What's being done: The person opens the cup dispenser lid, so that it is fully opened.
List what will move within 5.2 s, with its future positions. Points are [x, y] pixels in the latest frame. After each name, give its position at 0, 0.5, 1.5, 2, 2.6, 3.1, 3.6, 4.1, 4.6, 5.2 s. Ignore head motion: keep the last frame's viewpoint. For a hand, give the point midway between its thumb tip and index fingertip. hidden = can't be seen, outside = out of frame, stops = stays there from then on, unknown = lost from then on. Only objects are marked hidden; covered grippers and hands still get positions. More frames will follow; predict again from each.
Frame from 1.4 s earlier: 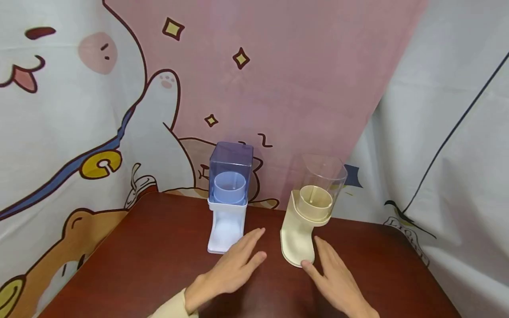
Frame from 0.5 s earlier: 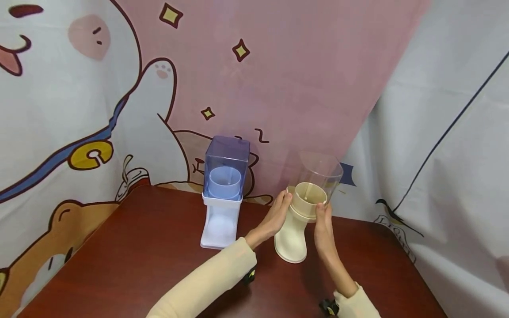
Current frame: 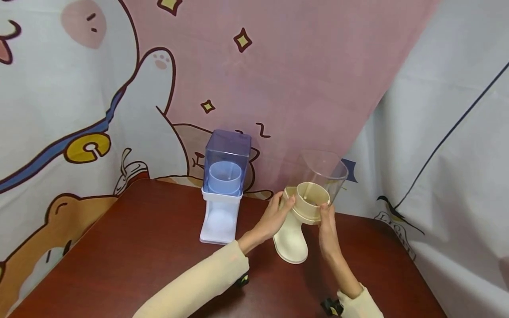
cream cup dispenser base: [300, 221] [299, 230] [289, 244] [285, 258] stops
clear rounded dispenser lid: [320, 178] [317, 189] [310, 202] [305, 215] stops
left hand: [296, 195] [294, 218] [291, 227] [284, 247] stops
right hand: [330, 199] [335, 202] [318, 209] [315, 223] [317, 212] stops

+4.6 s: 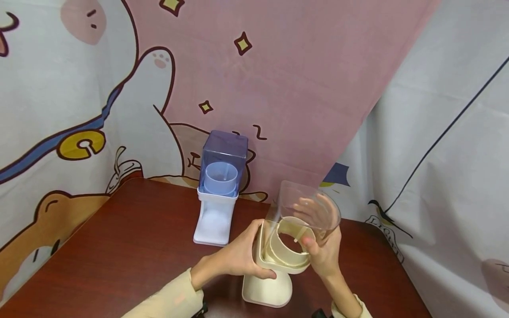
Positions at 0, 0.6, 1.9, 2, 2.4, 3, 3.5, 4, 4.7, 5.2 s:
clear rounded dispenser lid: [303, 216] [301, 216] [304, 215] [304, 214] [302, 211] [344, 204] [360, 214] [353, 223] [354, 226] [356, 228]
left hand: [279, 251] [277, 251] [277, 249] [276, 248] [276, 248] [277, 247] [277, 247] [277, 247] [279, 248] [258, 243]
right hand: [316, 214] [315, 214] [316, 215] [316, 217] [314, 212] [366, 200] [379, 206] [367, 220] unknown

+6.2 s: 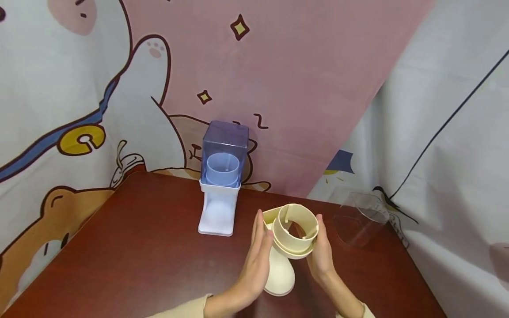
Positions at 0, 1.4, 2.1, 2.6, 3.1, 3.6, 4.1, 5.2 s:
cream cup dispenser base: [286, 248] [304, 208] stops
white cup dispenser base: [220, 194] [220, 194] [220, 194] [220, 194] [220, 194] [220, 194] [219, 194] [219, 211]
translucent blue square dispenser lid: [224, 153] [224, 153] [224, 153] [224, 153] [224, 153] [224, 153] [225, 152] [221, 164]
left hand: [271, 220] [302, 178] [298, 177] [265, 203] [216, 212] [192, 176] [208, 169] [201, 191]
right hand: [314, 211] [337, 188] [343, 186] [343, 217] [299, 211] [266, 179] [251, 169] [248, 165]

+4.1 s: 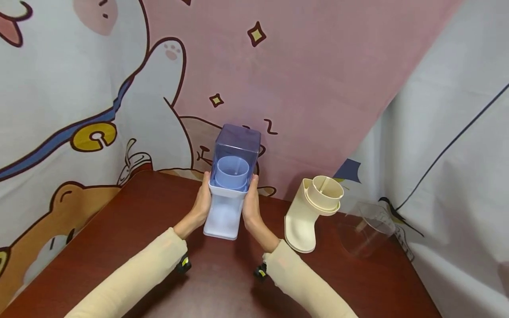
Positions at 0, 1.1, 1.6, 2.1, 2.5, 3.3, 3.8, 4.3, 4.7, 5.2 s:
white cup dispenser base: [227, 197] [227, 213] [224, 221] [224, 221] [226, 234] [224, 260] stops
translucent blue square dispenser lid: [235, 155] [231, 167] [230, 174] [230, 176] [231, 188] [228, 212] stops
left hand: [216, 171] [210, 193] [205, 204] unknown
right hand: [260, 173] [257, 169] [258, 174] [256, 188] [253, 203] [255, 216] [249, 203] [252, 204] stops

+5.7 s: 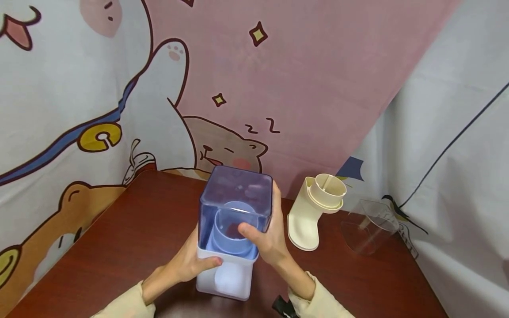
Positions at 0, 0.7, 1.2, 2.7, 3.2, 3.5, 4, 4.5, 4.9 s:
translucent blue square dispenser lid: [235, 207] [249, 203] [254, 202] [260, 157] [236, 184] [236, 189] [248, 194] [255, 195] [268, 195]
right hand: [256, 200] [258, 202] [260, 202] [275, 143] [252, 175] [249, 184] [260, 194] [267, 197] [281, 192]

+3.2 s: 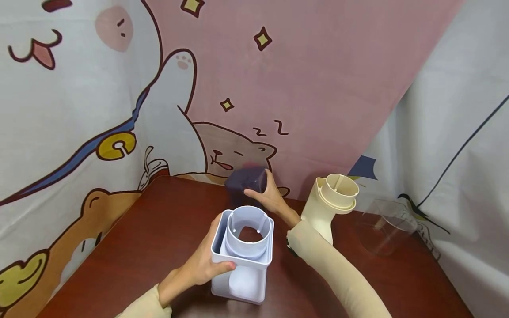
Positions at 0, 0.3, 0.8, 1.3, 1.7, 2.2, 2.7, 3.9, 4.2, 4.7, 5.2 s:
white cup dispenser base: [242, 255] [243, 254] [242, 254] [243, 254] [245, 252] [243, 253] [239, 254] [209, 227] [208, 212] [207, 194] [209, 185]
translucent blue square dispenser lid: [245, 186] [245, 192] [257, 196] [264, 197] [276, 197] stops
left hand: [237, 238] [236, 238] [236, 238] [236, 239] [231, 236] [216, 264] [215, 252] [195, 192] [197, 178] [200, 163] [200, 156]
right hand: [262, 178] [259, 186] [270, 196] [278, 198] [291, 194] [261, 190] [256, 198] [239, 198] [237, 185] [234, 170] [234, 162]

